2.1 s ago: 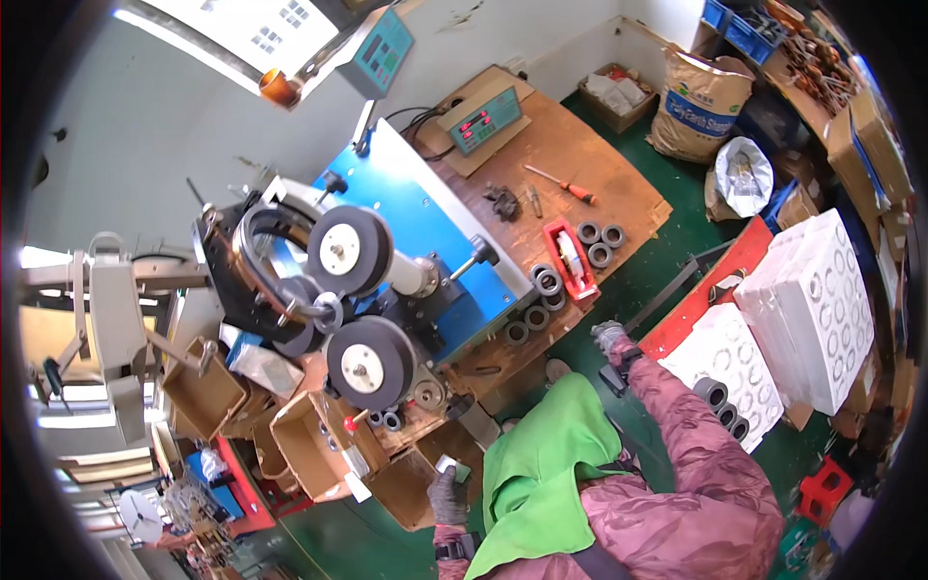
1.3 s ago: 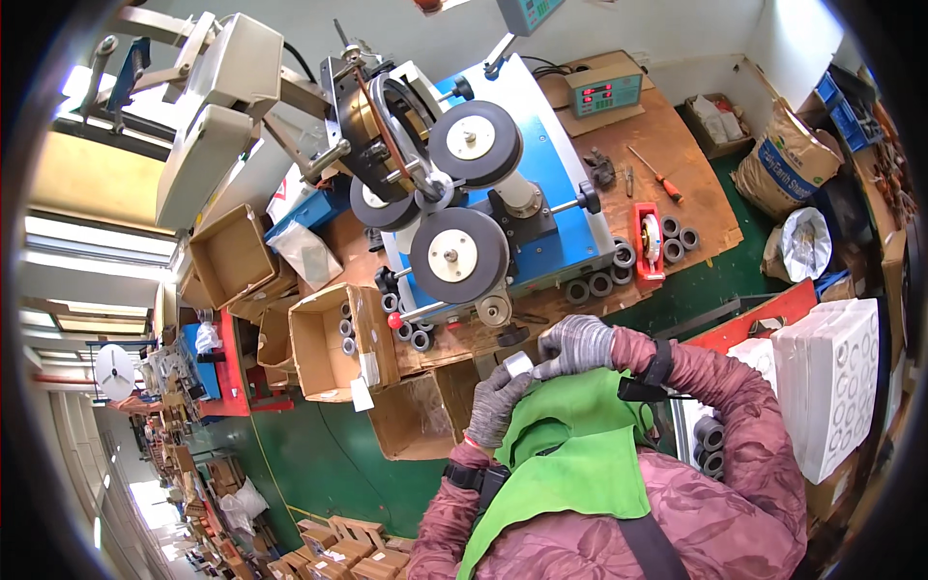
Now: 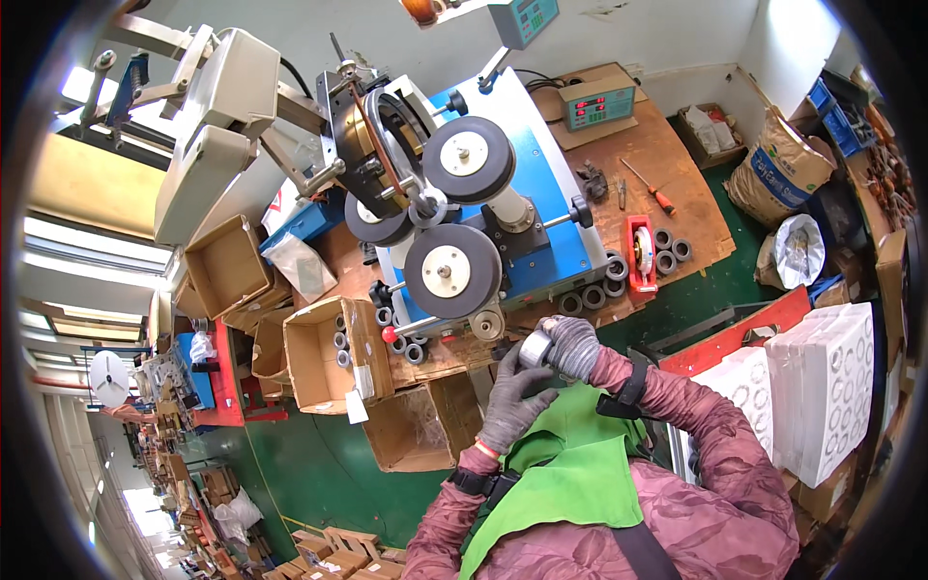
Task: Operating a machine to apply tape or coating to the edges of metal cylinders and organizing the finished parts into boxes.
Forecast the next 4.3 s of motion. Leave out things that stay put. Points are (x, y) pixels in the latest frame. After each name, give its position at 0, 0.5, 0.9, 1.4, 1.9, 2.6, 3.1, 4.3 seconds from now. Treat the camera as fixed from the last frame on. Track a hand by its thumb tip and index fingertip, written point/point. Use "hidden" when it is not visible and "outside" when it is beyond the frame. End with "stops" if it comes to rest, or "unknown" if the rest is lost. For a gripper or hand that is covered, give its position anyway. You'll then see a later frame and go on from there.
tape-wrapped metal ring: (535, 349) (520, 362) (501, 397) (502, 399) (503, 400) (525, 391) (521, 396) (378, 374)
left hand: (551, 391)/(542, 372) (530, 379)/(519, 364) (511, 409)/(503, 397) (514, 409)/(506, 400) (515, 412)/(508, 400) (527, 407)/(520, 384) (528, 417)/(518, 397) (383, 380)/(381, 376)
right hand: (540, 352)/(543, 333) (555, 364)/(549, 346) (646, 285)/(652, 274) (640, 300)/(652, 297) (642, 298)/(653, 298) (558, 383)/(559, 369) (542, 395)/(536, 373) (640, 434)/(642, 432)

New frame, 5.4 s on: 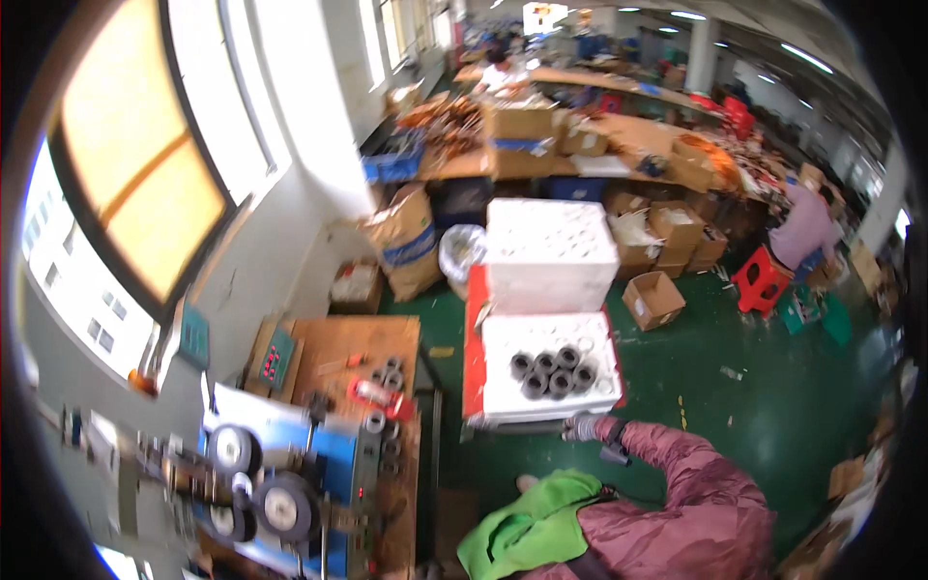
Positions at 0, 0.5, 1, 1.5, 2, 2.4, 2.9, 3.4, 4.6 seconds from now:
left hand: (440, 553)/(440, 548) (499, 470)/(497, 468) (494, 568)/(488, 567) outside outside outside outside outside unknown
right hand: (563, 439)/(565, 435) (603, 400)/(604, 395) (610, 398)/(608, 391) (614, 395)/(614, 380) (617, 390)/(620, 379) (615, 387)/(615, 376) (612, 391)/(615, 379) (616, 391)/(618, 379) (606, 399)/(611, 388)

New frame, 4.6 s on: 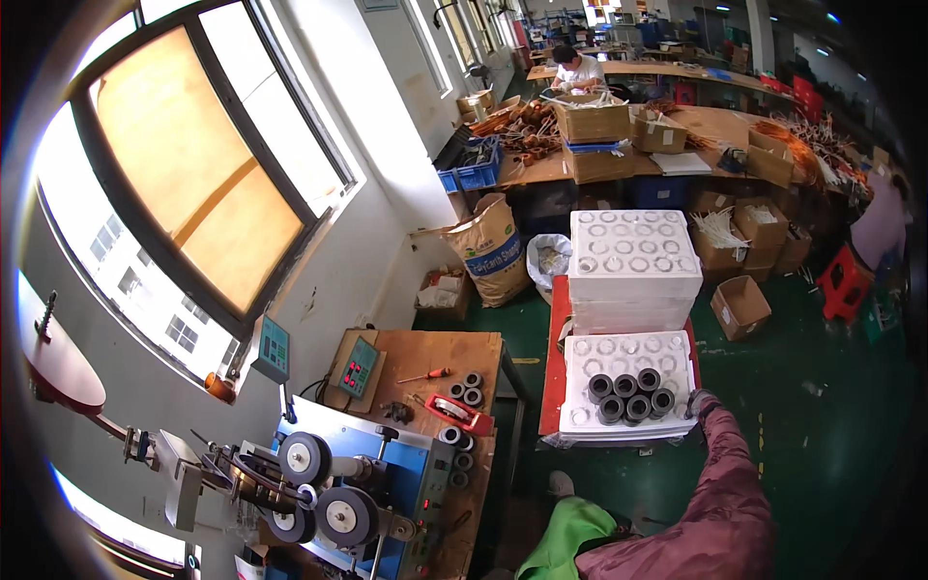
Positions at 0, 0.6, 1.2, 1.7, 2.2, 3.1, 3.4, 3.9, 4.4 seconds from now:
right hand: (685, 417)/(691, 405) (685, 419)/(688, 404) (679, 412)/(688, 402) (681, 415)/(691, 401) (683, 413)/(689, 403) (688, 410)/(694, 401) (687, 411)/(694, 401) (695, 402)/(703, 394) (623, 359)/(625, 350)

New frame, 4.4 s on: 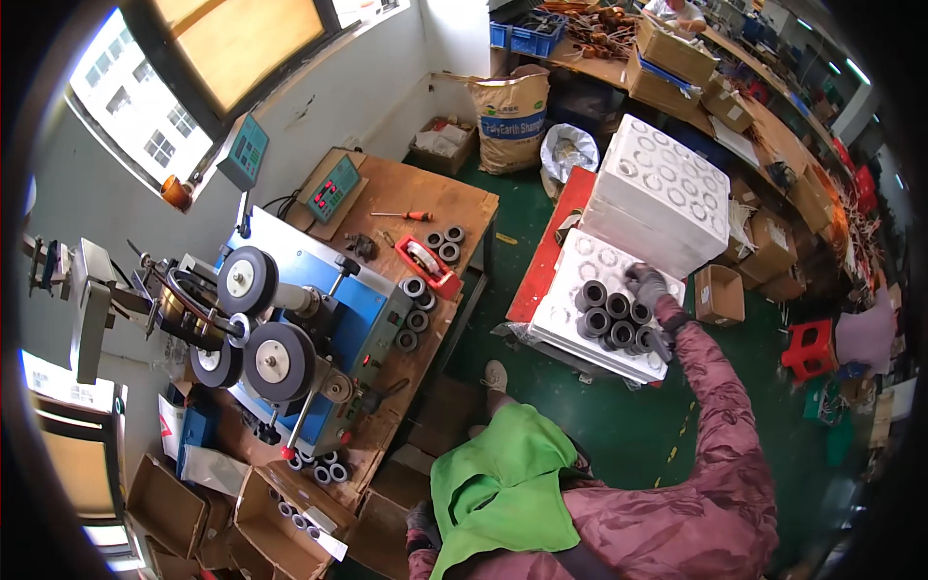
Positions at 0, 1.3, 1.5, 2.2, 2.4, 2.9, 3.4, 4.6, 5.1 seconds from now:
left hand: (436, 509)/(435, 506) (429, 509)/(431, 507) (426, 512)/(427, 509) (411, 511)/(411, 507) (433, 502)/(432, 498) (441, 507)/(439, 507) (463, 506)/(458, 504) (414, 424)/(406, 417) (394, 416)/(398, 411)
right hand: (623, 283)/(627, 276) (586, 294)/(593, 269) (570, 348)/(559, 332) (554, 354)/(561, 326) (564, 370)/(572, 349) (472, 392)/(467, 377) (484, 360)/(487, 352) (485, 348)/(492, 344) (481, 359)/(482, 358)

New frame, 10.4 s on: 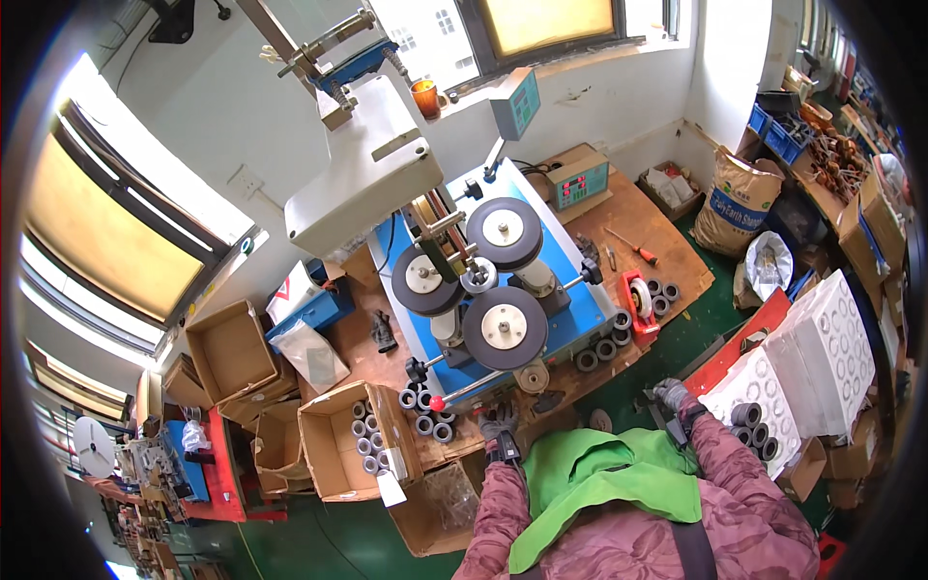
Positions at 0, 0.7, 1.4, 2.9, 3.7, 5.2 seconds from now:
tape-wrapped metal ring: (478, 275) (478, 275) (463, 285) (491, 314) hidden hidden
swing roller with red-knobbed lever: (505, 328) (495, 332) (461, 376) (466, 405) stops
left hand: (482, 409)/(491, 405) (447, 412)/(426, 403) (501, 457)/(496, 460) (494, 313)/(488, 305) (517, 432)/(518, 434) (434, 474)/(430, 471)
right hand: (654, 393)/(653, 393) (560, 290)/(551, 295) (478, 292)/(479, 307) (481, 296)/(475, 297) (657, 393)/(654, 402) (550, 357)/(549, 315)

